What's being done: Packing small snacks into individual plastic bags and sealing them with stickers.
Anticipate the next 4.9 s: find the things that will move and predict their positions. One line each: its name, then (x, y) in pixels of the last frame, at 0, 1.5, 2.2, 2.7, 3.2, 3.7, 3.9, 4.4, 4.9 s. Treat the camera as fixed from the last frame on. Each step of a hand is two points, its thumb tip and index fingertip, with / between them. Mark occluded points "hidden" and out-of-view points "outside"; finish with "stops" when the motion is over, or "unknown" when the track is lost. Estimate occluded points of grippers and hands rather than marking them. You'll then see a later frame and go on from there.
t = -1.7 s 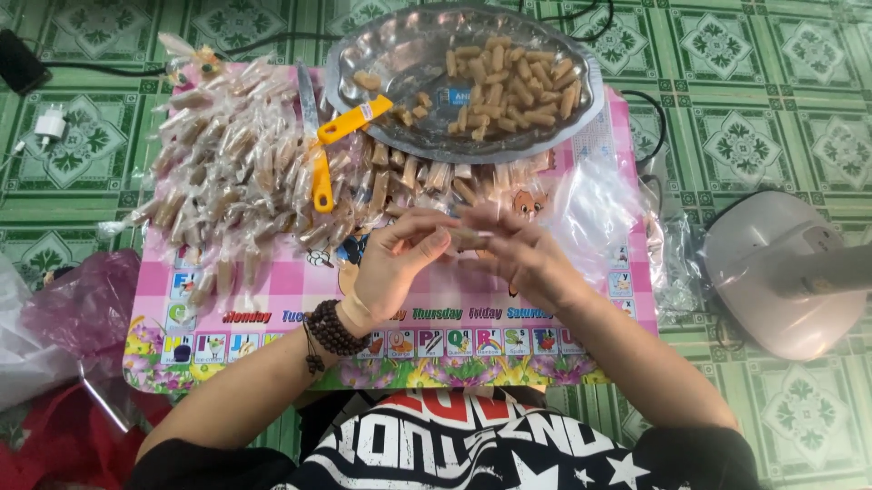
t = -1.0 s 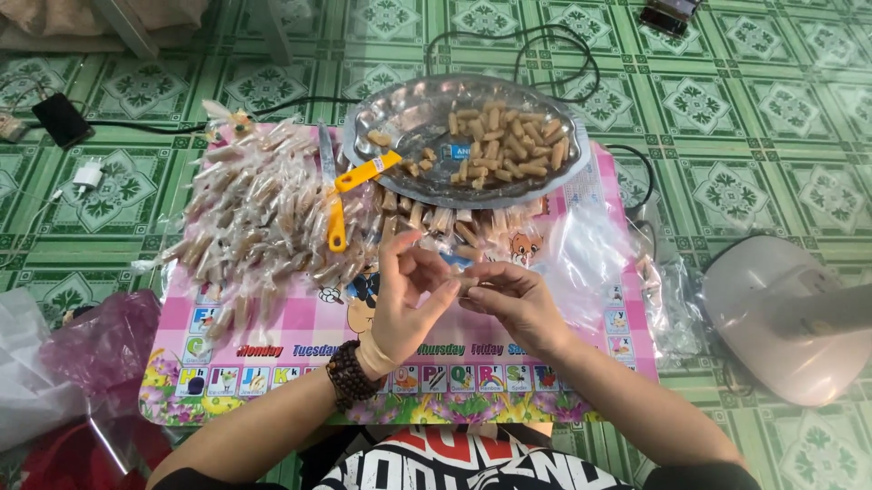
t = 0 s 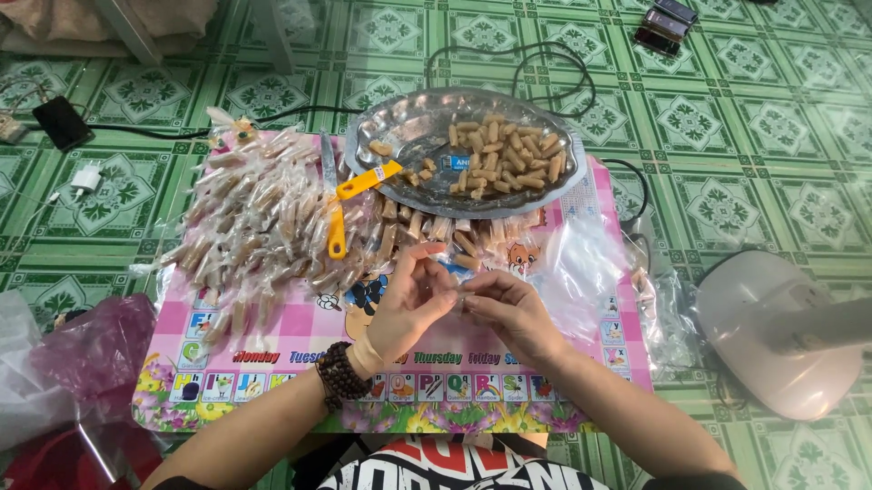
brown snack stick in clear plastic wrapper: (459, 294) (474, 280) (467, 285) (463, 284) (475, 292) stops
left hand: (456, 296)/(447, 247) (468, 301)/(472, 279) (453, 279)/(456, 283) (458, 283)/(457, 285) (470, 299)/(482, 294) (460, 290)/(474, 290) (452, 288)/(464, 285) (455, 287)/(464, 289) (460, 286)/(469, 272)
right hand: (469, 298)/(465, 285) (486, 282)/(481, 269) (497, 306)/(471, 268) (479, 283)/(475, 279) (487, 287)/(472, 276) (485, 280)/(465, 274) (491, 275)/(460, 269) (470, 297)/(463, 275) (471, 298)/(467, 278)

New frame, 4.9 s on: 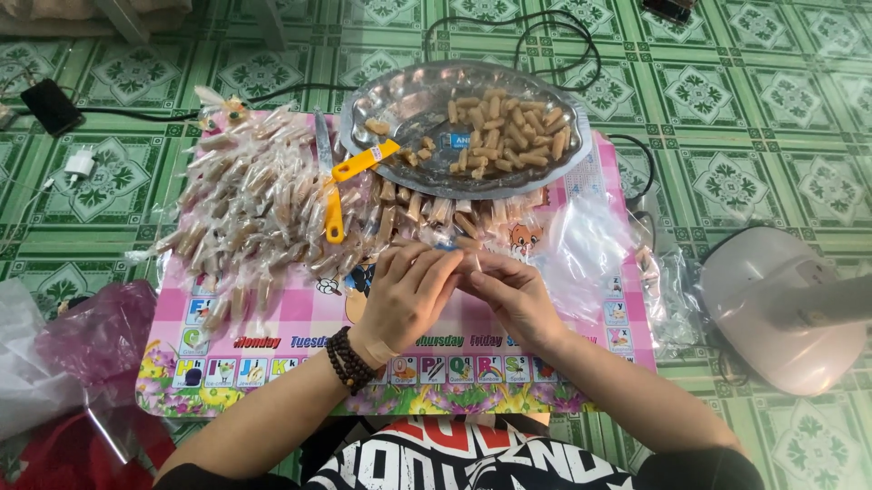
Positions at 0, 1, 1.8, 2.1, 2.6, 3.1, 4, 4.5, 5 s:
brown snack stick in clear plastic wrapper: (467, 268) (472, 274) (476, 273) (478, 277) (482, 279) (471, 272) (471, 283) (465, 294) (457, 286)
left hand: (459, 263)/(468, 248) (455, 262)/(469, 258) (465, 269)/(465, 271) (464, 273)/(466, 272) (472, 282)/(478, 275) (457, 282)/(462, 243) (448, 266)/(472, 308) (453, 292)/(458, 271) (436, 290)/(439, 257)
right hand: (471, 275)/(467, 256) (463, 285)/(467, 262) (465, 287)/(467, 268) (471, 288)/(472, 270) (485, 287)/(479, 268) (494, 268)/(481, 262) (497, 286)/(491, 283) (483, 311)/(475, 308) (478, 293)/(467, 282)

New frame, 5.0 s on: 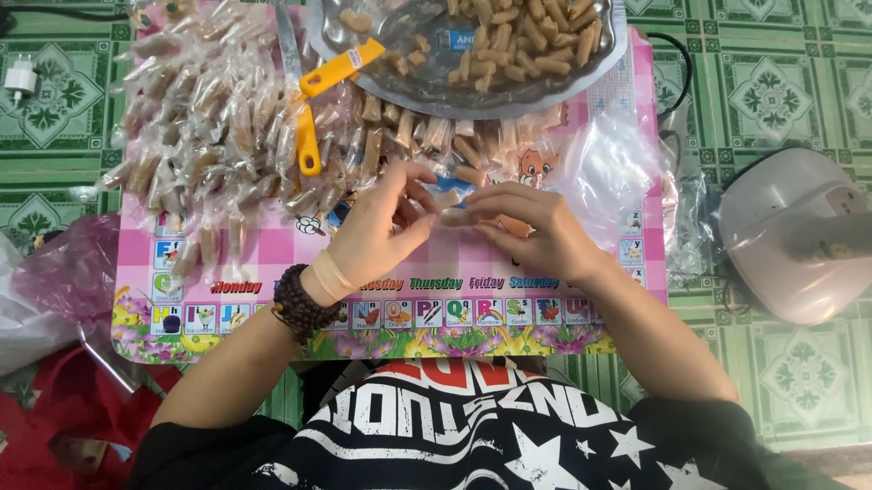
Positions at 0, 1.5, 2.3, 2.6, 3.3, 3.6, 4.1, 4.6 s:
left hand: (430, 221)/(433, 182) (455, 237)/(460, 225) (455, 243)/(460, 230) (456, 242)/(459, 229) (446, 238)/(444, 229) (445, 234)/(452, 226) (444, 224)/(442, 230) (440, 220)/(438, 220)
right hand: (478, 225)/(466, 213) (471, 248)/(462, 222) (470, 250)/(470, 223) (468, 244)/(470, 224) (464, 240)/(463, 232) (464, 234)/(464, 230) (466, 227)/(464, 225) (464, 218)/(463, 210)

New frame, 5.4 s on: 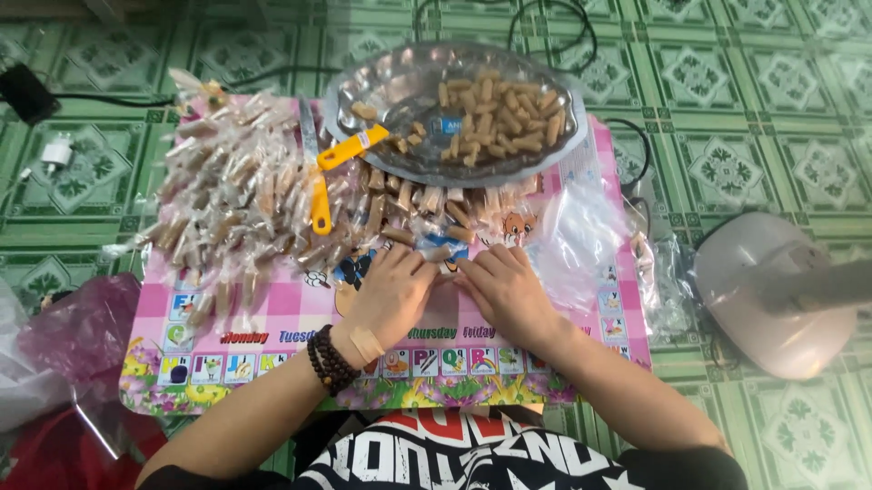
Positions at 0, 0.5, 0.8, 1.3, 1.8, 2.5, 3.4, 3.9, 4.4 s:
brown snack stick in clear plastic wrapper: (447, 269) (453, 265) (451, 270) (447, 270) (455, 280) (446, 276) (460, 284) (447, 285) (442, 285)
left hand: (434, 275)/(436, 274) (443, 277)/(452, 271) (436, 288)/(443, 276) (430, 275)/(452, 254) (440, 283)/(443, 257) (424, 267)/(420, 242) (430, 280)/(469, 262) (432, 284)/(449, 267) (427, 278)/(453, 263)
right hand: (455, 275)/(456, 264) (458, 281)/(452, 270) (459, 284)/(454, 277) (468, 271)/(451, 261) (482, 280)/(464, 267) (470, 272)/(451, 264) (470, 277)/(465, 308) (456, 298)/(436, 272) (459, 286)/(440, 268)

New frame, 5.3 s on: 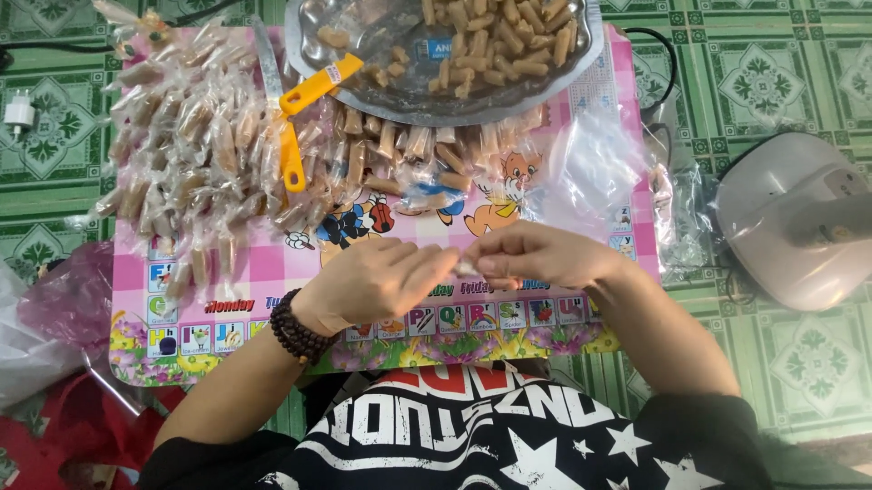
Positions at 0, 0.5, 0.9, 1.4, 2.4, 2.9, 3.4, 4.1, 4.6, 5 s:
brown snack stick in clear plastic wrapper: (466, 268) (444, 259) (452, 253) (454, 242) (452, 235) (450, 230) (451, 230) (455, 235) (454, 234) (441, 261)
left hand: (444, 270)/(470, 249) (428, 242)/(442, 273) (442, 272)/(440, 284) (433, 245)/(447, 223) (425, 248)/(440, 219) (433, 250)/(442, 211) (408, 221)/(442, 209) (430, 247)/(444, 232) (430, 240)/(435, 236) (423, 265)/(403, 281)
right hand: (483, 262)/(471, 287) (470, 255)/(436, 237) (471, 244)/(447, 243) (471, 233)/(452, 263) (476, 222)/(451, 224) (479, 219)/(457, 221) (482, 221)/(458, 220) (485, 220)/(459, 230) (477, 226)/(456, 219) (472, 251)/(442, 255)

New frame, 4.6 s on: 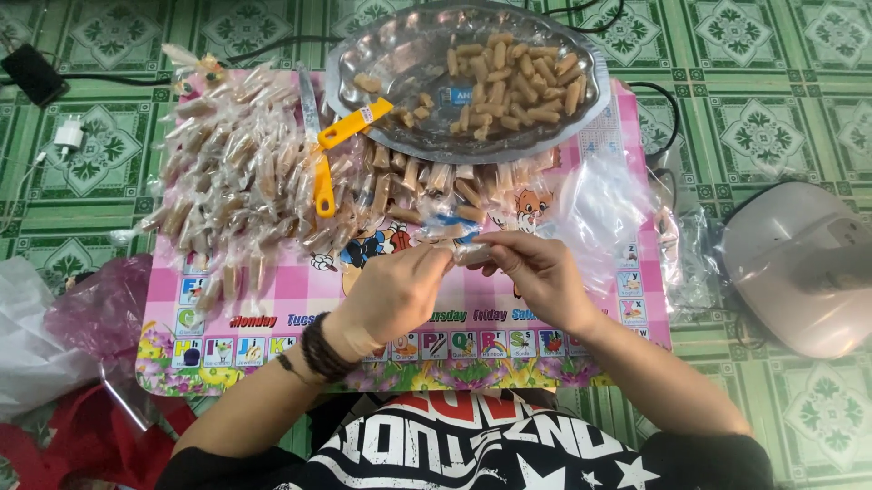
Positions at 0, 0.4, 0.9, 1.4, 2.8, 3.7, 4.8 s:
brown snack stick in clear plastic wrapper: (470, 253) (458, 278) (475, 250) (470, 270) (469, 290) (456, 271) (464, 256)
left hand: (448, 257)/(452, 254) (440, 281)/(421, 295) (443, 264)/(465, 255) (447, 278)/(459, 288) (454, 307)/(447, 330) (438, 273)/(440, 272) (437, 252)/(450, 243)
right hand: (492, 247)/(473, 239) (488, 269)/(461, 271) (498, 237)/(474, 242) (495, 253)/(475, 253) (479, 291)/(471, 265) (463, 276)/(457, 277) (490, 247)/(467, 226)

